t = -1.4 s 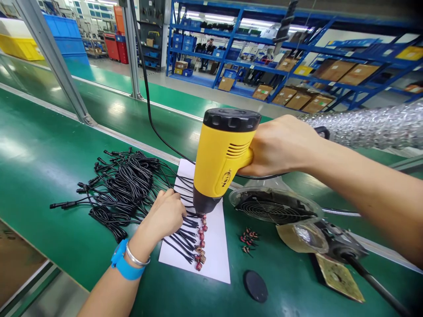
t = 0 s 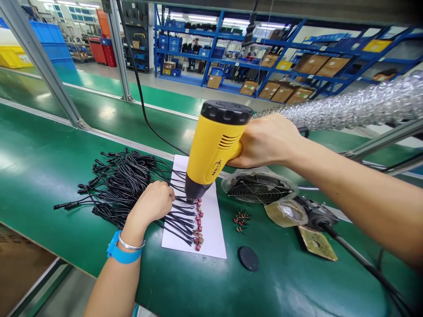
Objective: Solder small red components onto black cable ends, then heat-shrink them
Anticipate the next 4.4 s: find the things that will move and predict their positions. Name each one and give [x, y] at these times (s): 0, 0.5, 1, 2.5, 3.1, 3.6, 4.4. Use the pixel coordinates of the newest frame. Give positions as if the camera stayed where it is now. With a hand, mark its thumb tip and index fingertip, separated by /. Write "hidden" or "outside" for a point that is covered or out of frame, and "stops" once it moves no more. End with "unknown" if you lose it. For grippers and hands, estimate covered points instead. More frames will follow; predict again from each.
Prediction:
yellow and black heat gun: [214, 148] [211, 157] [215, 159] [212, 170] [212, 175] [210, 177] [211, 188]
left hand: [166, 197]/[173, 203] [165, 202]/[174, 208] [171, 213]/[179, 218] [155, 179]/[166, 180] stops
right hand: [224, 155]/[224, 139] [224, 163]/[224, 147] [228, 166]/[231, 150] [229, 173]/[231, 158] [231, 177]/[235, 164] [229, 180]/[227, 165] [230, 186]/[230, 173]

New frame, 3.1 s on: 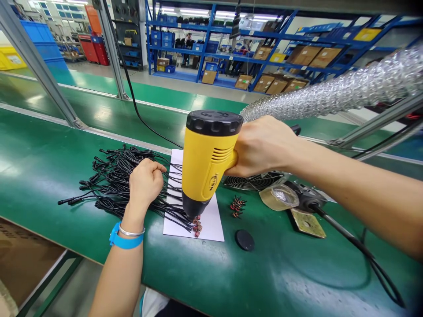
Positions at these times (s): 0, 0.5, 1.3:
yellow and black heat gun: [206, 162] [204, 164] [206, 173]

